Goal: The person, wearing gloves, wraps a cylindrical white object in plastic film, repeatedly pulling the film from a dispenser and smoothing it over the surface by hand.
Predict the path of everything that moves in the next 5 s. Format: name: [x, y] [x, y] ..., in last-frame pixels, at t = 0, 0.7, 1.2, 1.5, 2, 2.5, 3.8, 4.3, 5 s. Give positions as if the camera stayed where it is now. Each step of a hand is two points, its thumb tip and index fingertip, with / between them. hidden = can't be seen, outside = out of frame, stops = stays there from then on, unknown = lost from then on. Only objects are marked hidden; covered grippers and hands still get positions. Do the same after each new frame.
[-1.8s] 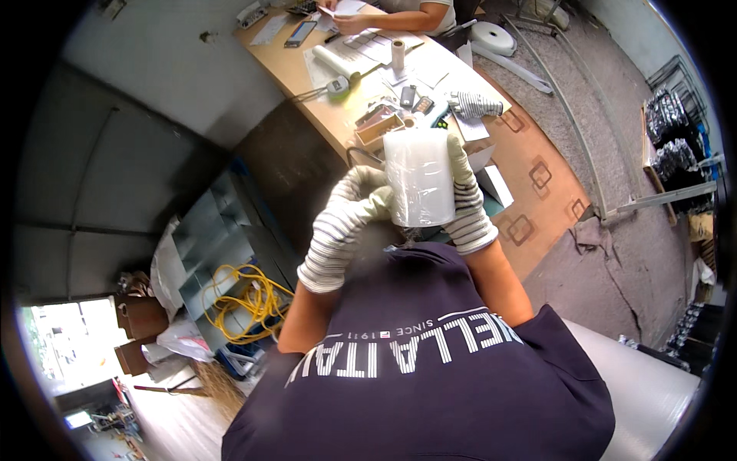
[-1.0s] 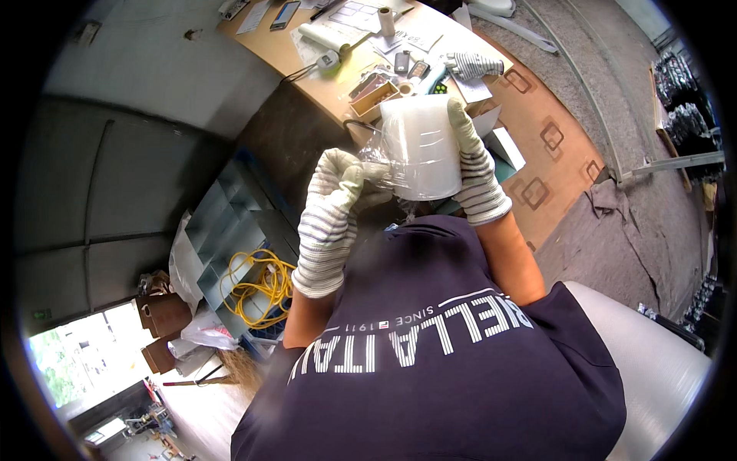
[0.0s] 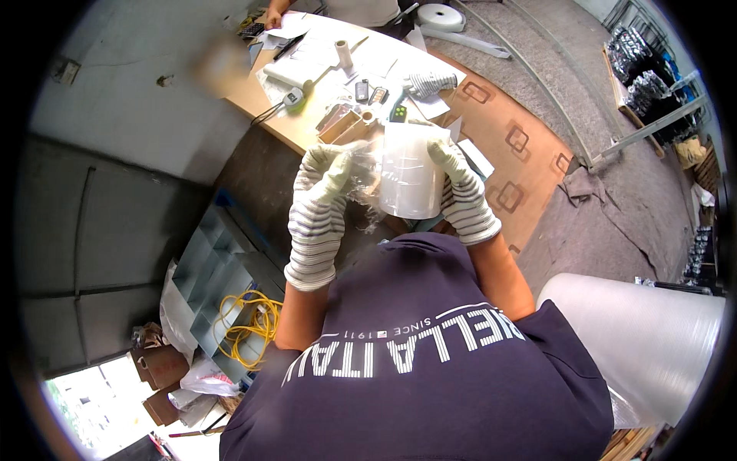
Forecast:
roll of white stretch film: [411, 171] [428, 168] [416, 179] [401, 185] [404, 185] [427, 185] [417, 155] [402, 191] [370, 198]
left hand: [342, 158]/[343, 151] [368, 158]/[373, 163] [351, 158]/[353, 161] [328, 158]/[334, 166] [349, 154]/[352, 160] [391, 159]/[393, 166] [436, 196]/[394, 106] [412, 172]/[387, 132] [322, 141]/[341, 150]
right hand: [436, 143]/[416, 122] [432, 161]/[445, 129] [442, 160]/[430, 135] [434, 159]/[414, 139] [441, 160]/[416, 145] [466, 155]/[428, 141] [436, 143]/[401, 124] [440, 140]/[383, 149] [385, 157]/[357, 168]

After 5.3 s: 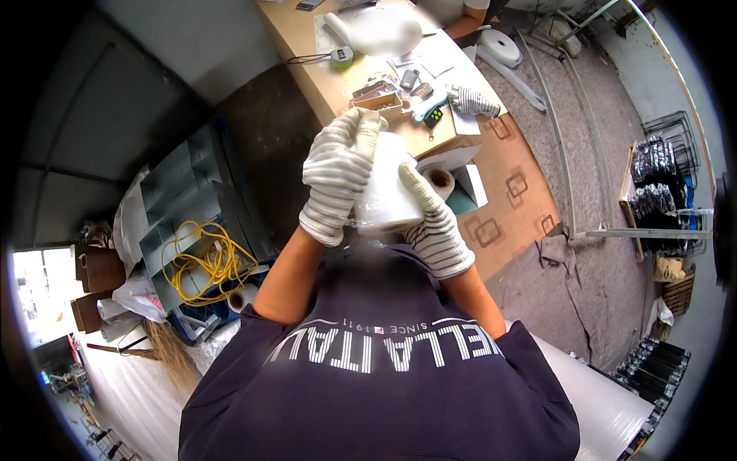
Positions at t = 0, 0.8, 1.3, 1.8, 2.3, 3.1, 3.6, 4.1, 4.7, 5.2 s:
roll of white stretch film: [387, 186] [409, 175] [403, 172] [421, 182] [427, 155] [452, 186] [441, 165] [395, 178] [400, 189] [424, 181]
left hand: [375, 114]/[379, 126] [382, 131]/[392, 122] [369, 126]/[377, 115] [452, 187]/[460, 132] [435, 207]/[410, 123] [429, 158]/[437, 166] [416, 136]/[431, 142] [386, 154]/[415, 157] [374, 185]/[408, 169] [390, 158]/[404, 157]
right hand: [409, 167]/[387, 155] [446, 158]/[404, 149] [438, 152]/[397, 148] [432, 164]/[416, 132] [459, 153]/[431, 138] [458, 183]/[462, 163] [466, 156]/[464, 141] [499, 162]/[503, 136] [418, 238]/[409, 201] [446, 182]/[438, 152]

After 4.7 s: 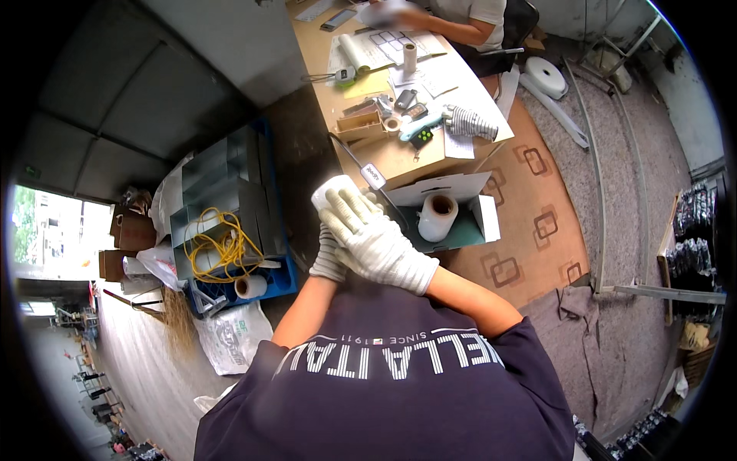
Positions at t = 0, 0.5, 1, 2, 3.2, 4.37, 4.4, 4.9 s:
roll of white stretch film: [339, 202] [372, 197] [396, 197] [417, 201] [407, 201] [278, 208] [283, 208] [334, 218]
left hand: [326, 196]/[359, 185] [342, 173]/[362, 173] [373, 212]/[364, 170] [387, 219]/[387, 222] [365, 218]/[363, 207] [248, 183]/[253, 184] [249, 183]/[254, 184] [279, 157]/[286, 163]
right hand: [342, 250]/[328, 212] [379, 199]/[392, 170] [432, 172]/[395, 170] [437, 193]/[428, 178] [443, 180]/[405, 173] [303, 221]/[299, 193] [309, 223]/[305, 194] [373, 229]/[361, 193]

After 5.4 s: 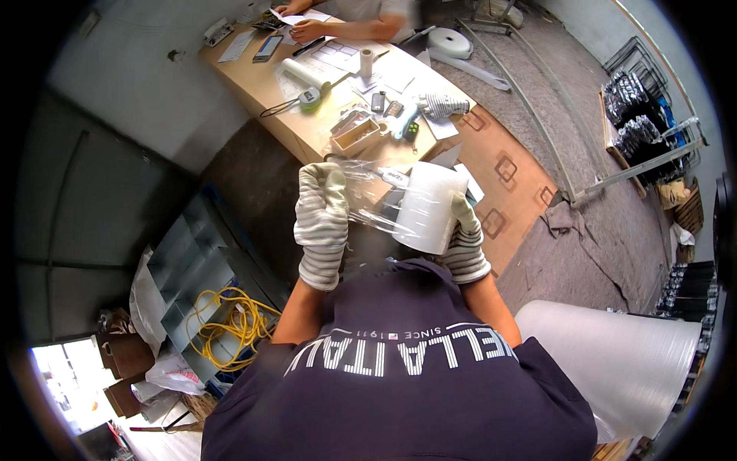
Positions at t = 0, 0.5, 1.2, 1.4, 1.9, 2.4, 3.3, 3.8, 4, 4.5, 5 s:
roll of white stretch film: [430, 207] [391, 218] [372, 202] [373, 201] [368, 201] [370, 209] [378, 227] [393, 231] [401, 226] [389, 234] [354, 237]
left hand: [336, 173]/[335, 173] [281, 181]/[327, 196] [296, 191]/[311, 197] [310, 190]/[316, 195] [295, 181]/[302, 188] [266, 189]/[327, 200] [303, 203]/[313, 211] [329, 211]/[338, 219] [352, 211]/[356, 217] [357, 212]/[363, 217] [378, 241]/[363, 213]
right hand: [455, 199]/[438, 182] [423, 206]/[396, 190] [383, 192]/[379, 169] [376, 196]/[375, 170] [393, 180]/[371, 174] [393, 193]/[373, 177] [440, 198]/[358, 193] [453, 205]/[372, 196] [451, 207]/[389, 192] [442, 209]/[388, 194] [369, 220]/[384, 196]

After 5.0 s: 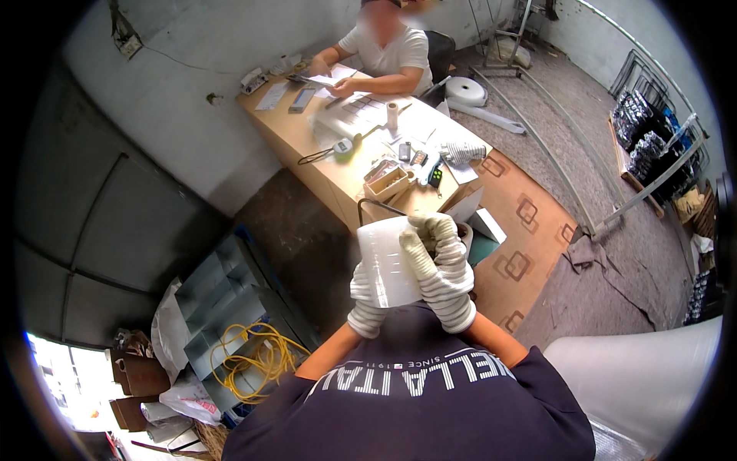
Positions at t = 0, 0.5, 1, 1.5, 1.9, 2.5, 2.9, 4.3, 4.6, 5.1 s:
roll of white stretch film: [389, 262] [368, 257] [376, 260] [427, 222] [449, 230] [393, 385] [384, 268] [483, 193] [484, 193] [490, 194]
left hand: [409, 269]/[395, 244] [383, 262]/[373, 248] [375, 266]/[369, 249] [433, 234]/[412, 222] [433, 249]/[415, 242] [385, 387]/[358, 406] [396, 276]/[369, 276] [467, 206]/[454, 199] [465, 210]/[451, 203] [470, 208]/[458, 203]
right hand: [403, 241]/[415, 222] [358, 292]/[385, 215] [374, 282]/[391, 216] [443, 223]/[435, 177] [475, 221]/[432, 198] [471, 394]/[341, 396] [396, 246]/[356, 239] [504, 171]/[485, 162] [506, 171]/[485, 164] [514, 171]/[490, 163]

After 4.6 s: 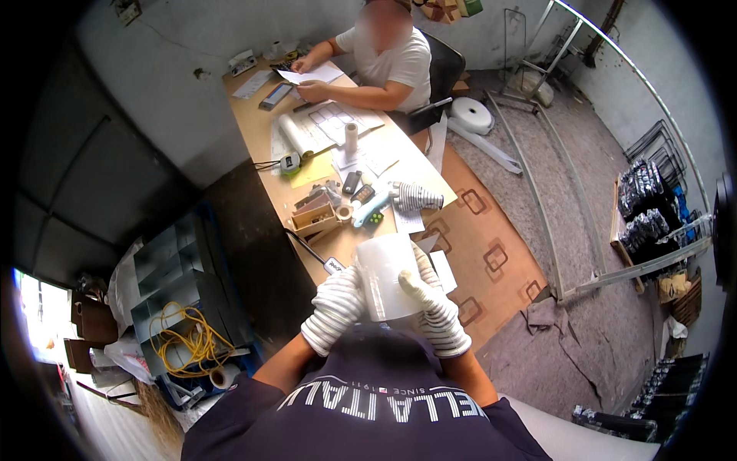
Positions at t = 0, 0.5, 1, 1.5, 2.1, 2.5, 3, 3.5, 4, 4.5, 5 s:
roll of white stretch film: [390, 277] [394, 280] [402, 283] [407, 276] [399, 276] [392, 280] [391, 285] [388, 284] [393, 282] [390, 286] [380, 293]
left hand: [371, 283]/[360, 269] [375, 283]/[365, 273] [365, 268]/[362, 264] [348, 252]/[356, 261] [297, 250]/[338, 265] [280, 242]/[346, 253] [305, 248]/[364, 261] [332, 266]/[344, 260] [321, 250]/[330, 249] [297, 259]/[357, 283] [325, 267]/[333, 266]
right hand: [404, 275]/[401, 243] [412, 279]/[406, 246] [432, 280]/[411, 253] [445, 273]/[408, 260] [433, 275]/[397, 261] [424, 276]/[389, 259] [425, 282]/[387, 261] [417, 283]/[393, 262] [429, 275]/[392, 261] [424, 280]/[389, 268] [411, 291]/[384, 262]

